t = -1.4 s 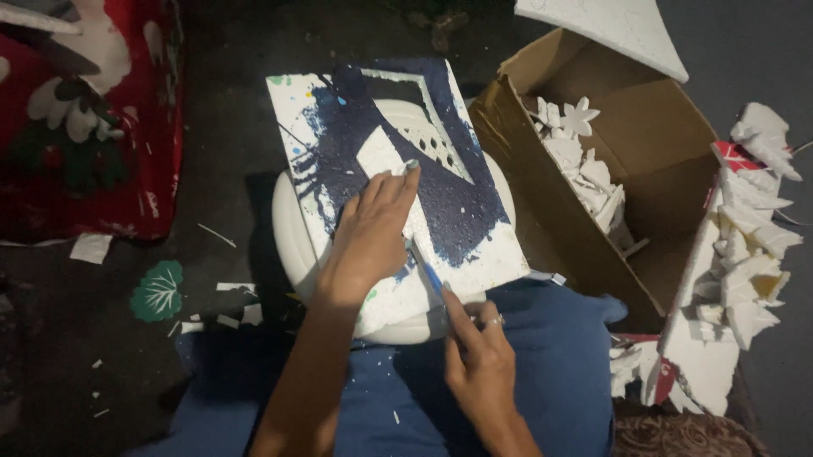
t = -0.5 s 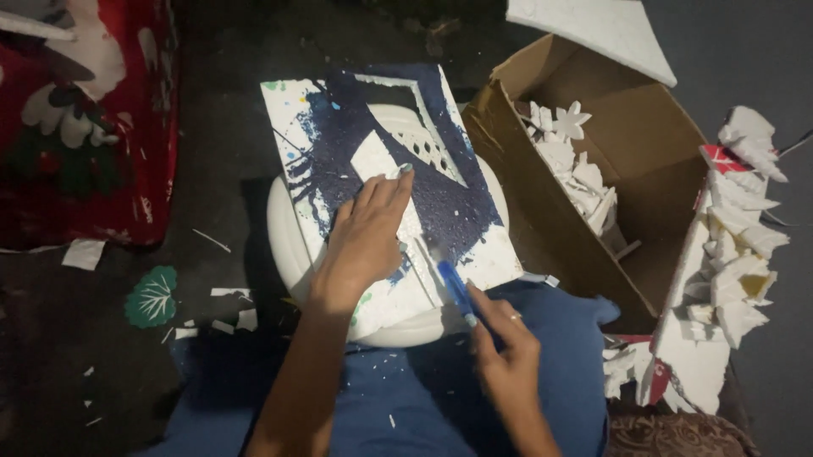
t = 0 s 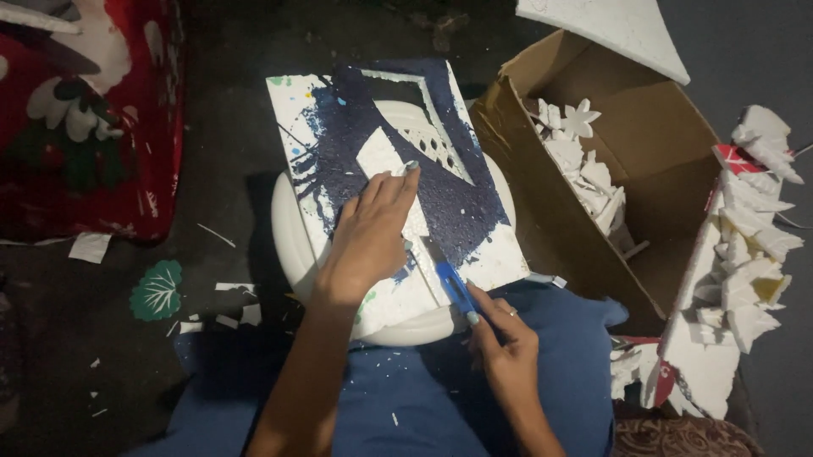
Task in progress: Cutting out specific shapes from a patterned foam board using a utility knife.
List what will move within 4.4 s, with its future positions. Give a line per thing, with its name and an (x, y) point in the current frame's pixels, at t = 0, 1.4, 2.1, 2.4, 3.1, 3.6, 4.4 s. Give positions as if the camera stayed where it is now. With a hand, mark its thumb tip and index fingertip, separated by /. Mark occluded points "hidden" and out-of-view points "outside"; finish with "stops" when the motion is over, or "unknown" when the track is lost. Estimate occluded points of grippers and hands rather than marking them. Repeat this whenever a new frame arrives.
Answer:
blue utility knife: (453, 283) (444, 291) (435, 299) (464, 275) (454, 156) (437, 162) (414, 197)
left hand: (382, 240)/(413, 171) (376, 244)/(412, 172) (373, 240)/(411, 178) (372, 233)/(411, 172) (405, 205)/(376, 141) (345, 167)/(350, 141) (358, 183)/(361, 152)
right hand: (474, 321)/(469, 287) (461, 338)/(457, 297) (456, 351)/(451, 312) (479, 314)/(479, 278) (464, 193)/(463, 149) (451, 197)/(452, 156) (437, 229)/(425, 194)

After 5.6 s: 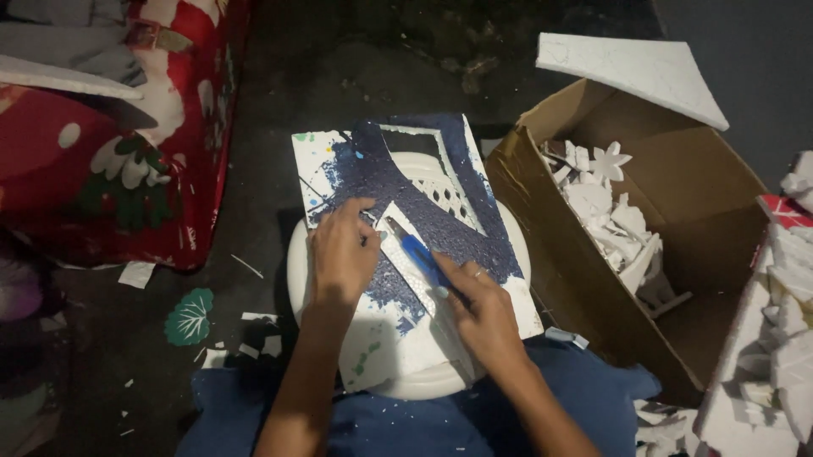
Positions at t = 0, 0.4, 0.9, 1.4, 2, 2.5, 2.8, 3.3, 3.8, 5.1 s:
blue utility knife: (423, 260) (436, 242) (502, 211) (526, 204) (533, 201) (533, 211) (518, 224) (487, 224) (482, 228) (508, 227)
long leaf-shaped white foam piece with yellow back: (415, 275) (420, 276) (424, 273) (422, 232) (386, 173) (386, 125) (410, 144) (422, 165) (441, 183) (470, 179)
left hand: (370, 237)/(372, 208) (370, 237)/(373, 213) (371, 264)/(415, 231) (370, 248)/(382, 221) (359, 219)/(370, 205) (344, 194)/(325, 177) (384, 219)/(370, 205) (422, 245)/(401, 234) (405, 236)/(410, 243) (408, 244)/(410, 233)
right hand: (449, 297)/(435, 259) (455, 277)/(450, 238) (506, 248)/(518, 209) (526, 244)/(542, 205) (531, 242)/(551, 204) (521, 253)/(545, 216) (496, 254)/(511, 235) (454, 249)/(452, 237) (451, 254)/(454, 258) (475, 248)/(479, 252)

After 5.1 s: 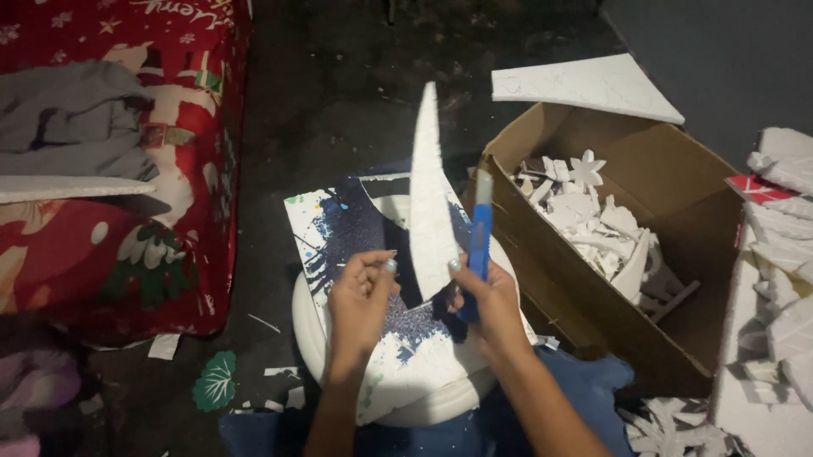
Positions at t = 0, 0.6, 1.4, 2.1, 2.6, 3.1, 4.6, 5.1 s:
blue utility knife: (480, 239) (460, 247) (450, 252) (445, 255) (422, 262) stops
long leaf-shaped white foam piece with yellow back: (431, 203) (412, 216) (413, 208) (378, 213) (391, 220) (390, 226) stops
left hand: (391, 270)/(393, 259) (391, 263)/(393, 256) (403, 274)/(399, 264) (357, 258)/(354, 239) (365, 260)/(367, 244) (362, 262)/(365, 248) (372, 270)/(376, 247) (372, 268)/(375, 249)
right hand: (453, 263)/(459, 266) (435, 273)/(438, 277) (445, 269)/(445, 259) (465, 285)/(454, 249) (446, 292)/(436, 249) (442, 289)/(434, 251) (442, 298)/(429, 259) (440, 295)/(428, 256)

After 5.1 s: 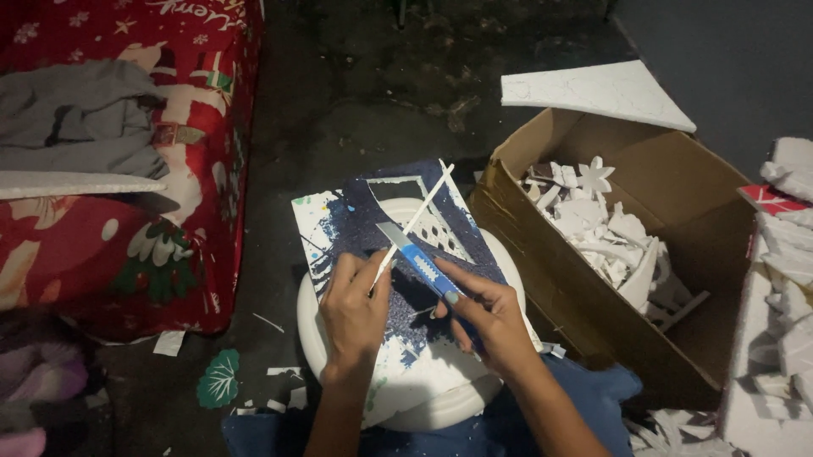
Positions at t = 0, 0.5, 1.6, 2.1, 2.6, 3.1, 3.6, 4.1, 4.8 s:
blue utility knife: (427, 269) (425, 274) (466, 239) (465, 252) (437, 269) (459, 266) (464, 251) (469, 254) (457, 324)
long leaf-shaped white foam piece with yellow back: (405, 231) (402, 229) (433, 209) (429, 232) (396, 264) (386, 268) (417, 301) (417, 300) (386, 267)
left hand: (381, 271)/(385, 251) (379, 268)/(383, 248) (408, 267)/(414, 266) (370, 263)/(364, 238) (387, 256)/(377, 245) (376, 260)/(366, 250) (400, 280)/(389, 266) (401, 289)/(390, 267) (416, 298)/(403, 301)
right hand: (450, 300)/(438, 260) (453, 307)/(437, 265) (442, 269)/(447, 267) (450, 284)/(458, 283) (435, 306)/(438, 298) (460, 297)/(459, 274) (470, 277)/(469, 247) (475, 287)/(475, 248) (469, 364)/(468, 319)

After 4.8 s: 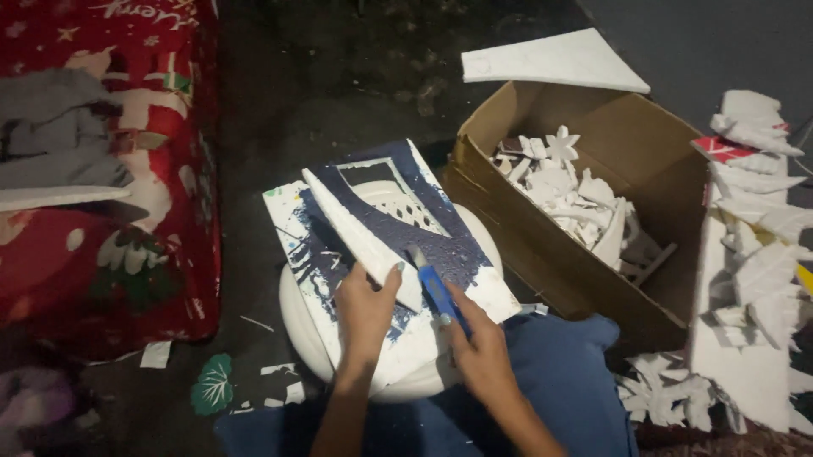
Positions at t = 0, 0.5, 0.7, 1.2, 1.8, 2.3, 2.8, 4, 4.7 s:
blue utility knife: (437, 293) (436, 304) (435, 310) (431, 314) (433, 296) (419, 294) (419, 297) (457, 295) (450, 312)
right hand: (452, 328)/(448, 287) (449, 331)/(447, 294) (449, 340)/(444, 300) (441, 340)/(440, 307) (452, 349)/(442, 302) (436, 358)/(423, 308) (438, 360)/(425, 311) (468, 344)/(468, 288) (462, 349)/(463, 306)

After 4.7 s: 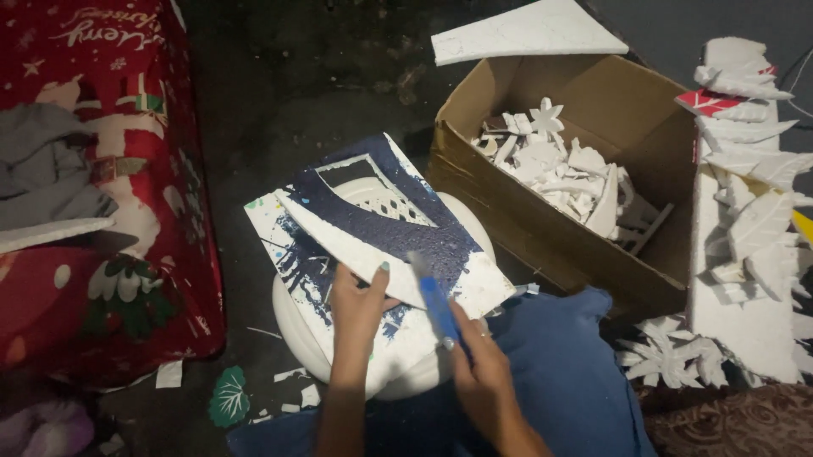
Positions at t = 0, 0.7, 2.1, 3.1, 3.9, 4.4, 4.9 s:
blue utility knife: (437, 308) (415, 300) (397, 289) (398, 299) (440, 281) (421, 228) (421, 228)
left hand: (384, 271)/(372, 266) (372, 268)/(369, 284) (370, 267)/(367, 287) (372, 269)/(365, 285) (374, 265)/(371, 276) (388, 269)/(380, 277) (391, 269)/(382, 279)
right hand: (453, 344)/(449, 301) (432, 338)/(426, 295) (422, 349)/(408, 300) (420, 368)/(402, 316) (466, 342)/(453, 284) (411, 273)/(404, 266) (413, 278)/(408, 270)

